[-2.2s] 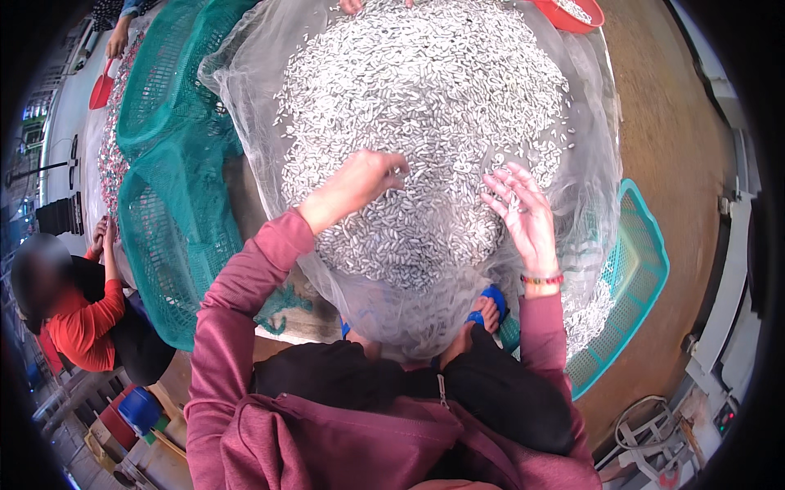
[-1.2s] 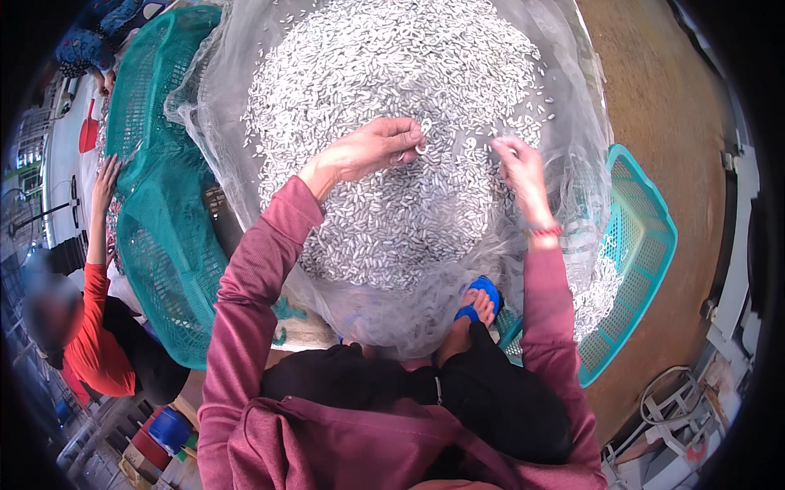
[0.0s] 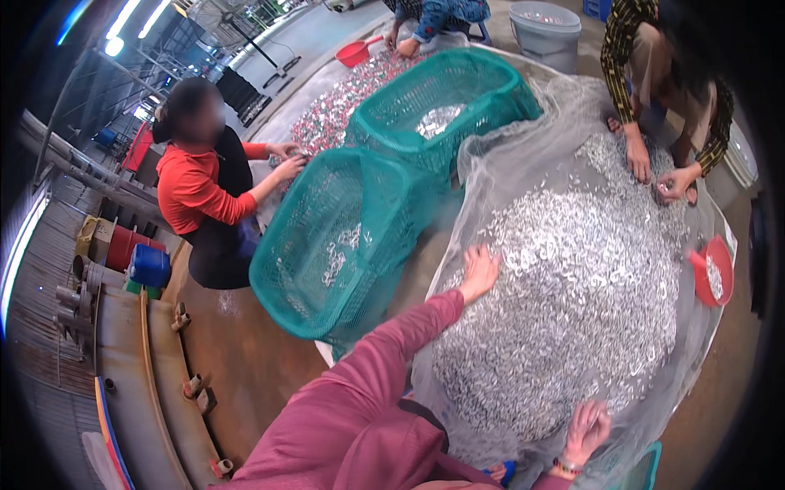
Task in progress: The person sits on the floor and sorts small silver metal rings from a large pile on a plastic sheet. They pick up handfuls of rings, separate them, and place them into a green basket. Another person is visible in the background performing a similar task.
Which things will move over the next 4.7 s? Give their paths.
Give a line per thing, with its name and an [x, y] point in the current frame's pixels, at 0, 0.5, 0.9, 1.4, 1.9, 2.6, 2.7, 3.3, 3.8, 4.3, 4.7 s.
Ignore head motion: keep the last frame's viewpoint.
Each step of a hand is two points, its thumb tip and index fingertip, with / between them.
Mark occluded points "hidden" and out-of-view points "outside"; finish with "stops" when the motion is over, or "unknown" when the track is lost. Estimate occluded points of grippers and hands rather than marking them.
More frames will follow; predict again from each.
handful of silver metal hooks: [590, 425] [584, 425] [582, 430] [562, 400] [566, 409] [571, 426] [574, 426] [544, 406] [566, 415] [560, 427] hidden
left hand: [502, 256]/[488, 244] [515, 285]/[516, 281] [560, 342]/[561, 350] [534, 347]/[537, 347] [532, 329]/[546, 326] [545, 341]/[542, 334] [537, 352]/[534, 345] [551, 377]/[562, 368] [529, 336]/[539, 331] [512, 351]/[531, 341] [500, 313]/[521, 304]
right hand: [604, 407]/[596, 416] [585, 413]/[588, 399] [596, 412]/[591, 402] [550, 391]/[557, 381] [564, 396]/[564, 397] [577, 418]/[577, 424] [581, 414]/[581, 422] [567, 375]/[553, 363] [581, 398]/[574, 400] [572, 400]/[560, 401] [533, 335]/[537, 331]

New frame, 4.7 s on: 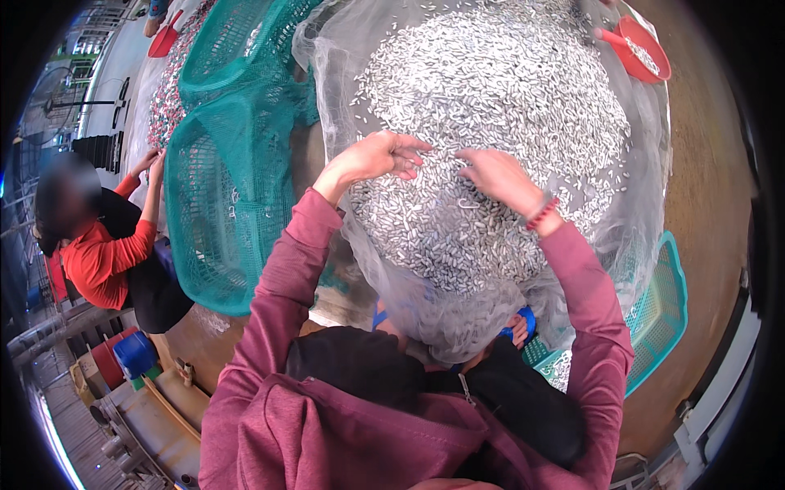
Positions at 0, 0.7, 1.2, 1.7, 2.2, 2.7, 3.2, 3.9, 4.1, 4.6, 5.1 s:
handful of silver metal hooks: hidden hidden [531, 218] [531, 223] [532, 228] [532, 233] [507, 235] [567, 242] [580, 254] [560, 251] [542, 248]
left hand: [412, 167]/[431, 145] [423, 156]/[421, 151] [414, 144]/[436, 135] [427, 132]/[426, 132] [390, 121]/[393, 131] [453, 164]/[449, 160] [493, 216]/[504, 189] [495, 193]/[509, 169] [496, 225]/[512, 210] [450, 185]/[459, 176] [454, 165]/[466, 158]
right hand: [464, 171]/[467, 164] [478, 210]/[481, 194] [515, 194]/[511, 193] [490, 181]/[493, 187] [487, 172]/[485, 169] [539, 208]/[527, 206] [515, 197]/[491, 196] [579, 205]/[568, 225] [594, 220]/[584, 237] [506, 254]/[509, 242] [530, 224]/[525, 227]

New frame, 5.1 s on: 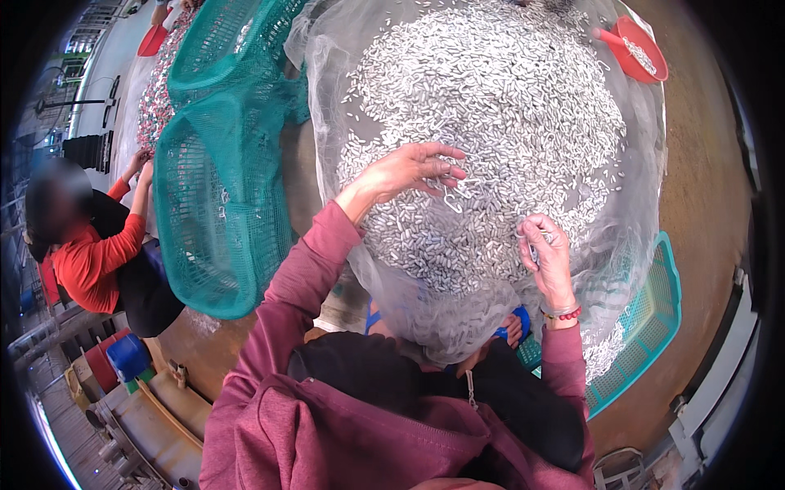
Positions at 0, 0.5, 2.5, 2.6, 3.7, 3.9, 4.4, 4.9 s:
handful of silver metal hooks: [537, 249] [524, 200] hidden hidden hidden hidden hidden hidden
left hand: [449, 165]/[461, 158] [446, 169]/[454, 163] [513, 241]/[547, 218] [517, 244]/[553, 227] [435, 165]/[466, 144] [439, 154]/[448, 138] [447, 139]/[445, 122] [455, 158]/[455, 147]
right hand: [526, 225]/[521, 228] [511, 190]/[505, 181] [522, 199]/[502, 190] [519, 201]/[501, 187] [630, 386]/[627, 368] [633, 355]/[639, 338] [471, 137]/[456, 129] [499, 152]/[492, 142]

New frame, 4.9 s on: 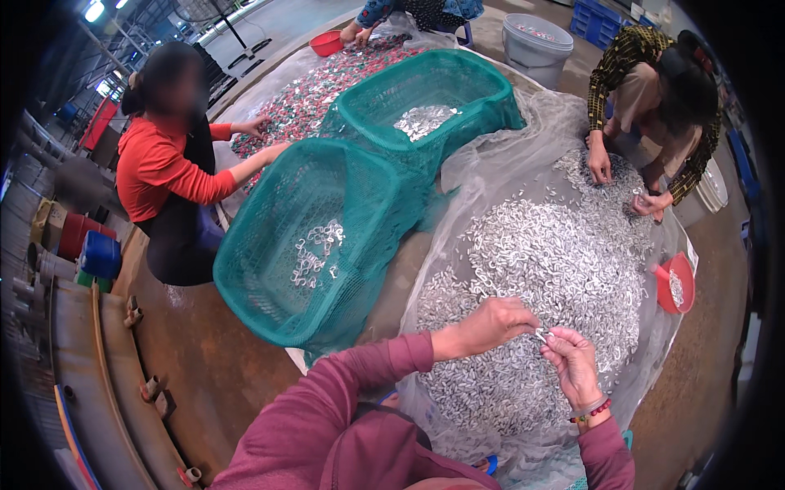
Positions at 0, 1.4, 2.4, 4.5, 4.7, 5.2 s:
small bunch of silver metal hooks: hidden hidden [483, 287] [512, 338] [546, 335] hidden
left hand: [530, 333]/[534, 326] [510, 313]/[493, 319] [496, 276]/[499, 279] [518, 315]/[528, 318] [559, 331]/[571, 327] [522, 315]/[517, 309]
right hand: [554, 340]/[552, 331] [523, 363]/[521, 370] [509, 359]/[512, 357] unknown

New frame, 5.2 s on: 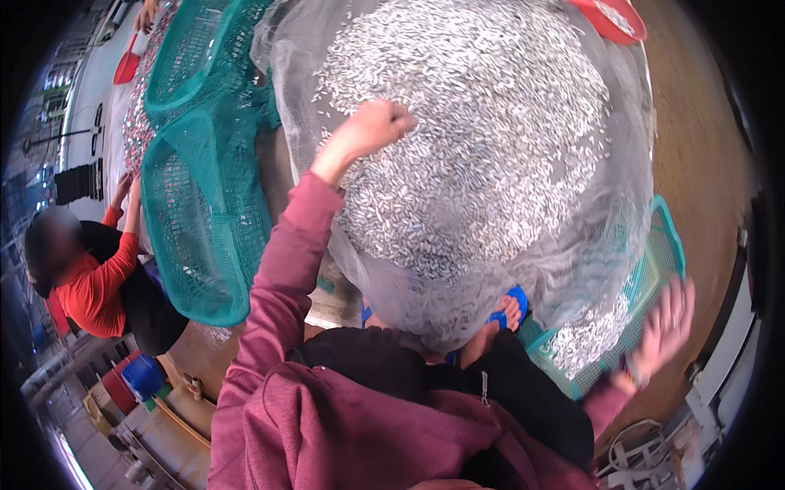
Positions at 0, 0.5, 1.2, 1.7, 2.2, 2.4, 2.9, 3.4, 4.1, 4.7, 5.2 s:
small bunch of silver metal hooks: hidden hidden hidden hidden hidden hidden hidden hidden [446, 165] [536, 158] [457, 155]
left hand: [420, 125]/[414, 122] [409, 124]/[410, 129] [432, 124]/[431, 121] [427, 130]/[441, 133] [400, 156]/[413, 149] [393, 153]/[401, 150] [415, 151]/[412, 141] [394, 150]/[404, 150] [419, 159]/[419, 151] [401, 180]/[401, 167] [402, 160]/[404, 137]
right hand: [682, 297]/[677, 293] [671, 317]/[680, 304] [514, 121]/[512, 135] [443, 130]/[431, 122] [471, 174]/[445, 142] [475, 202]/[455, 172] [472, 179]/[465, 178] [457, 195]/[453, 182] [456, 160]/[443, 155] [527, 119]/[510, 128] [444, 160]/[448, 160]

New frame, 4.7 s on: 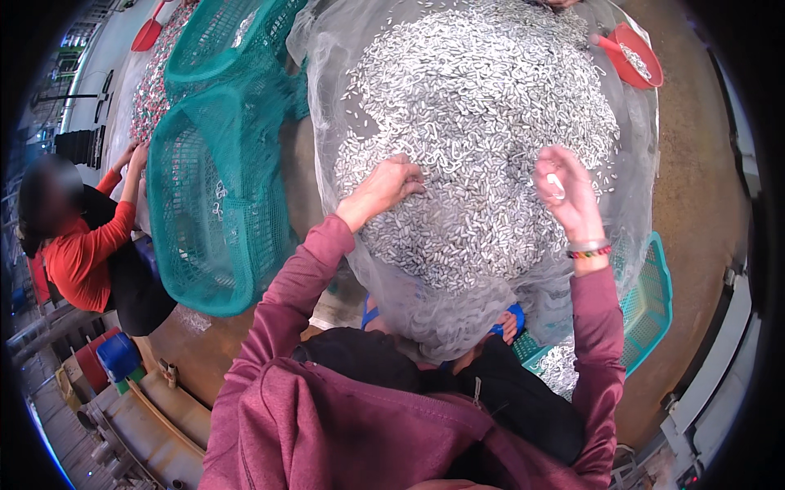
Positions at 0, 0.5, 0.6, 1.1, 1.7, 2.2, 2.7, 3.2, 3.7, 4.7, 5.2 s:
small bunch of silver metal hooks: [556, 186] [480, 173] [482, 172] [490, 167] hidden hidden [487, 188] [488, 182] [515, 179] [520, 187] hidden
small bunch of silver metal hooks: hidden hidden hidden hidden hidden hidden [415, 170] hidden hidden hidden [423, 141]
left hand: [422, 189]/[423, 178] [431, 171]/[434, 148] [435, 173]/[437, 161] [430, 163]/[427, 152] [411, 166]/[414, 162] [424, 174]/[417, 172] [424, 146]/[442, 150] [452, 167]/[457, 173] [453, 187]/[453, 179] [461, 152]/[452, 145] [433, 117]/[435, 124]
right hand: [552, 150]/[536, 156] [468, 176]/[471, 177] [479, 169]/[486, 178] [474, 151]/[475, 157] [446, 163]/[446, 153] [470, 180]/[474, 189] [476, 178]/[472, 174] [482, 165]/[475, 161] [512, 174]/[509, 164] [516, 183]/[513, 172] [537, 179]/[532, 183]

